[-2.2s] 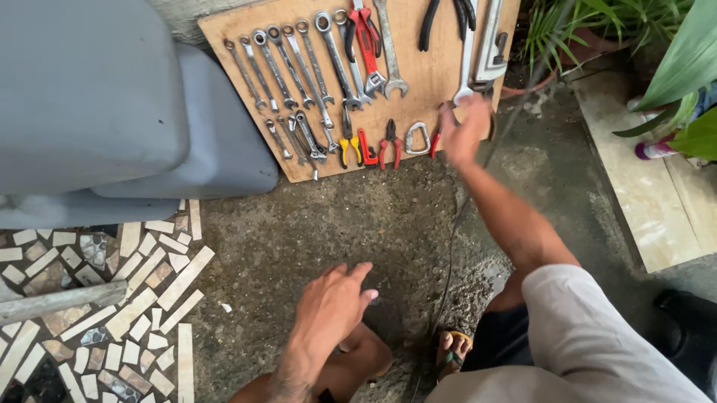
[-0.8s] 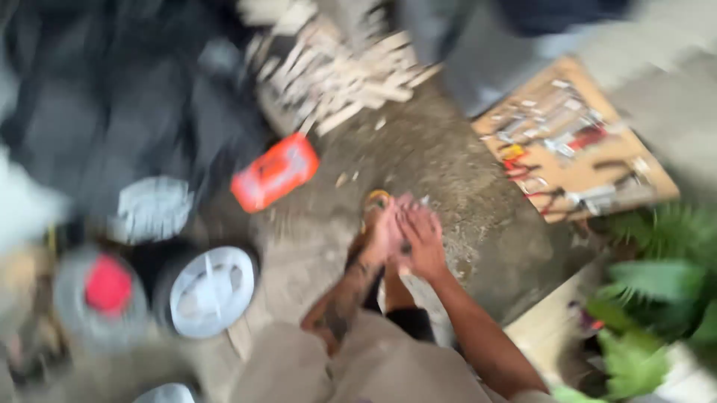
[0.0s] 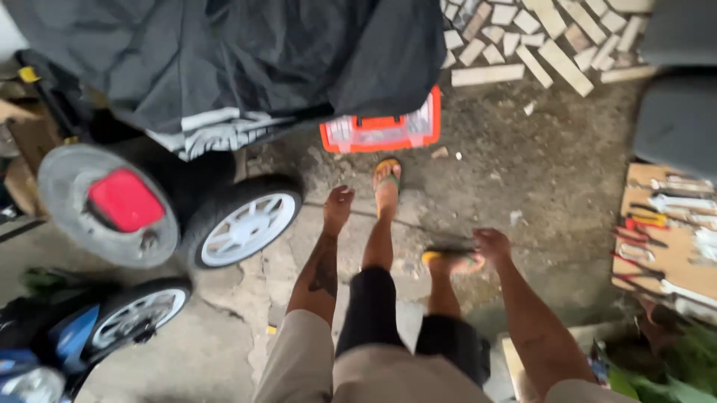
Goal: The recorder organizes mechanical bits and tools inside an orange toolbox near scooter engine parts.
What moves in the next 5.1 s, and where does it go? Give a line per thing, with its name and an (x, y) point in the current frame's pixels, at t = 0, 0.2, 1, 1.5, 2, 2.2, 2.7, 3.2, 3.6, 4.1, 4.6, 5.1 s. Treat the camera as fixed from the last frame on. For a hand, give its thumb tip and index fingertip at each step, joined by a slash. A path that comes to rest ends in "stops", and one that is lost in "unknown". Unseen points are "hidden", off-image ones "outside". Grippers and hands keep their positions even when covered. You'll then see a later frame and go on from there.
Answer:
orange plastic toolbox: (381, 127) (381, 127) (318, 129) (282, 148) (220, 153) (198, 150) (111, 143) (10, 71) outside (5, 36) (33, 32) outside
left hand: (354, 194)/(348, 186) (343, 147)/(334, 147) (281, 149)/(283, 149) (229, 158)/(233, 170) (170, 190)/(190, 185) (141, 189)/(164, 177) (71, 182)/(97, 171) outside/(8, 103) outside outside outside outside
right hand: (474, 232)/(473, 236) (443, 170)/(453, 169) (370, 128)/(369, 120) (344, 137)/(349, 131) (284, 92)/(290, 96) (257, 74)/(260, 82) (156, 56)/(155, 66) (48, 11)/(52, 18) (4, 11)/(23, 12) (14, 16)/(46, 23) (41, 34)/(65, 40) outside

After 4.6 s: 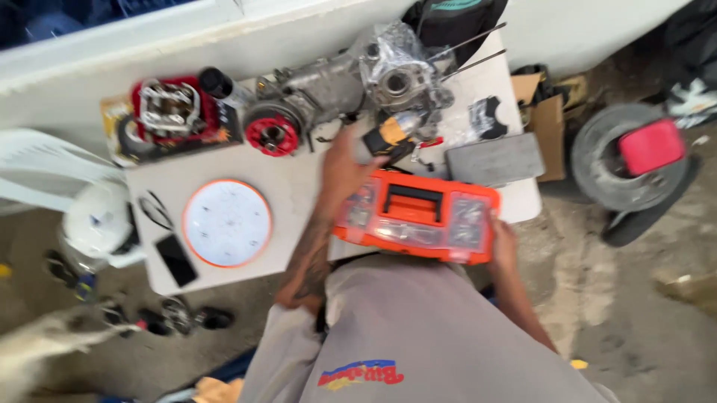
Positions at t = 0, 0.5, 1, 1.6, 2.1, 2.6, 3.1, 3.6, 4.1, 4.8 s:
orange plastic toolbox: (416, 215) (412, 199) (389, 184) (377, 168) (377, 168) (377, 168) (377, 168) (390, 170) (398, 180) (405, 171)
yellow and black impact driver: (393, 133) (374, 126) (172, 143) (77, 221) (40, 269) (111, 243) (183, 179) (194, 175) stops
round white plate with orange rim: (226, 223) (226, 223) (226, 223) (226, 223) (203, 210) (158, 207) stops
left hand: (385, 161)/(356, 123) (374, 146)/(370, 103) (210, 168)/(167, 120) (103, 231)/(57, 220) (61, 279)/(16, 273) (124, 252)/(92, 241) (202, 184)/(165, 174) (250, 178)/(228, 160) (365, 153)/(345, 129) (365, 128)/(359, 127)
right hand: (495, 212)/(485, 217) (415, 242)/(445, 211) (332, 217)/(323, 183) (257, 214)/(272, 212) (248, 195)/(256, 200) (224, 210)/(234, 220) (363, 199)/(368, 200) (450, 176)/(468, 172) (449, 226)/(462, 230) (412, 219)/(436, 214)

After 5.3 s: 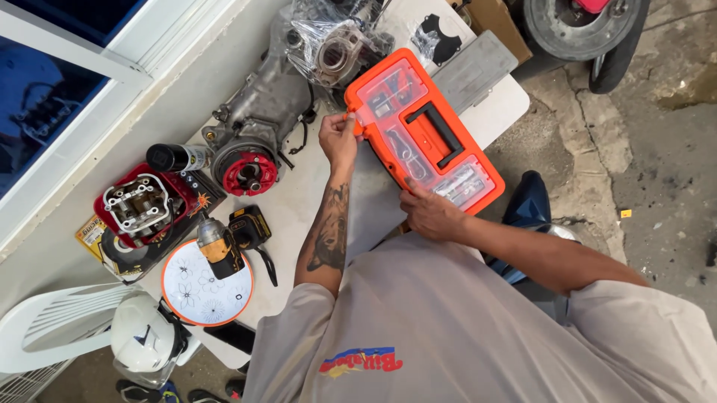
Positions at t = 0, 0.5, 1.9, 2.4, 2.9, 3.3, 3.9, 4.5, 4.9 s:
orange plastic toolbox: (422, 134) (423, 136) (426, 142) (422, 135) (414, 139) (410, 138) (415, 133) (425, 116) (425, 116)
left hand: (352, 113)/(348, 117) (350, 110)/(347, 112) (381, 106)/(381, 105) (409, 89)/(406, 88) (363, 98)/(360, 96) (367, 97)/(363, 95) (373, 100)/(374, 92) (408, 84)/(407, 69) (395, 115)/(388, 92)
right hand: (419, 223)/(426, 216) (406, 227)/(392, 234) (571, 121)/(554, 128) (582, 90)/(565, 95) (552, 90)/(537, 91) (528, 97)/(516, 99) (548, 102)/(524, 107) (556, 108)/(554, 115) (391, 179)/(369, 122)

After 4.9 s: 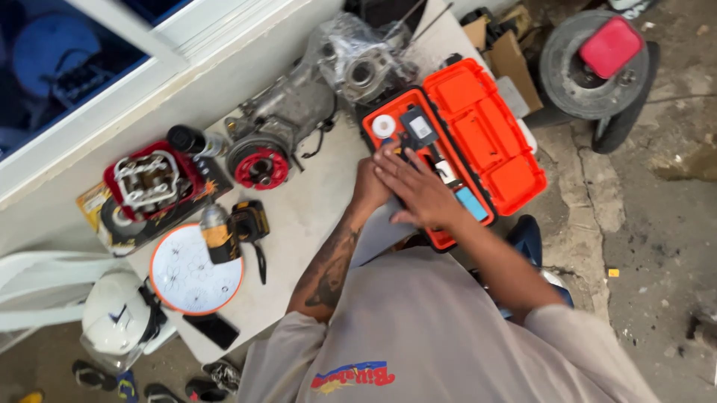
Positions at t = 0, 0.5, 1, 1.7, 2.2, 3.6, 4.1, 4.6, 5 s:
small black metal bracket: hidden (320, 188) (315, 194) (317, 193) (318, 192) (306, 213) stops
bunch of hex keys on a ring: (408, 213) (408, 213) (408, 213) (408, 213) (408, 213) (408, 213) (413, 206) (433, 190) (436, 181)
left hand: (401, 163)/(399, 142) (337, 198)/(291, 159) (334, 201)/(311, 170) (307, 180)/(349, 173) (306, 182)/(344, 168) (368, 193)/(366, 180) (406, 186)/(406, 184) (447, 171)/(449, 169) (448, 151)/(457, 147)
right hand: (388, 223)/(377, 168) (349, 216)/(329, 177) (352, 167)/(360, 136) (298, 252)/(308, 202) (294, 265)/(307, 212) (427, 185)/(426, 173) (438, 200)/(439, 193) (417, 207)/(427, 174) (428, 189)/(424, 192)

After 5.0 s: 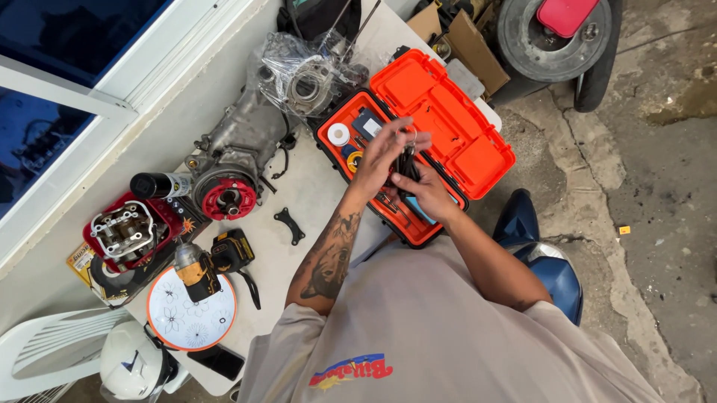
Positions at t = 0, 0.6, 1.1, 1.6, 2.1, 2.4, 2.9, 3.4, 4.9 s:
bunch of hex keys on a ring: (404, 166) (359, 163) (361, 167) (369, 169) (388, 157) (392, 155) (382, 186) (372, 191) (364, 203)
left hand: (400, 134)/(411, 128) (344, 143)/(353, 138) (333, 150)/(364, 134) (354, 147)/(374, 131) (393, 153)/(394, 128) (396, 161)/(389, 130) (398, 164)/(402, 165) (368, 153)/(381, 164) (372, 188)/(373, 187)
right hand: (397, 176)/(394, 179) (402, 194)/(406, 185) (395, 197)/(395, 191) (411, 180)/(412, 166) (413, 160)/(421, 152) (397, 162)/(398, 140) (401, 159)/(396, 152) (381, 161)/(376, 159) (415, 198)/(407, 191)

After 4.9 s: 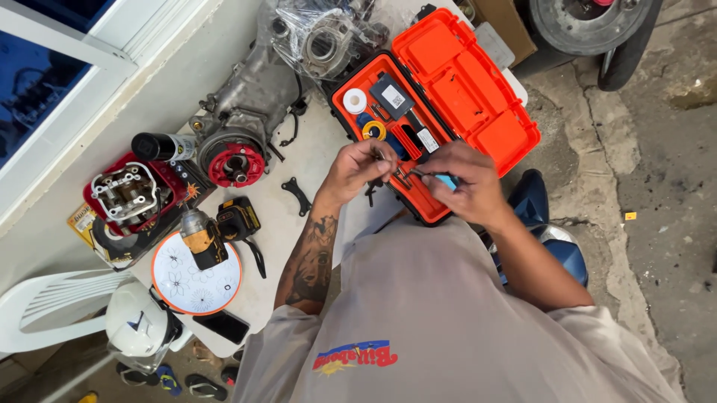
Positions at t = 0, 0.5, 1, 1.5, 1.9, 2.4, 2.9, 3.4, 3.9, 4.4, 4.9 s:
bunch of hex keys on a ring: (374, 179) (384, 180) (381, 168) (352, 172) (343, 177) (349, 176) (361, 169) (363, 166) (365, 166) (387, 151) (346, 148)
long dark hex key: hidden hidden hidden hidden hidden hidden (406, 163) (407, 167) (410, 171) (427, 168) (441, 161)
left hand: (386, 164)/(386, 163) (401, 175)/(402, 169) (403, 171)/(401, 166) (360, 146)/(361, 147) (343, 149)/(347, 148) (355, 153)/(358, 152) (380, 168)/(378, 161) (384, 170)/(380, 163) (390, 172)/(383, 164) (386, 137)/(392, 138) (349, 136)/(331, 142)
right hand: (431, 178)/(424, 170) (428, 180)/(421, 168) (434, 176)/(424, 166) (391, 177)/(392, 170) (393, 160)/(384, 160) (400, 145)/(398, 140) (433, 165)/(438, 165) (434, 170)/(439, 171) (434, 172)/(438, 172) (433, 173)/(435, 166) (463, 128)/(438, 132)

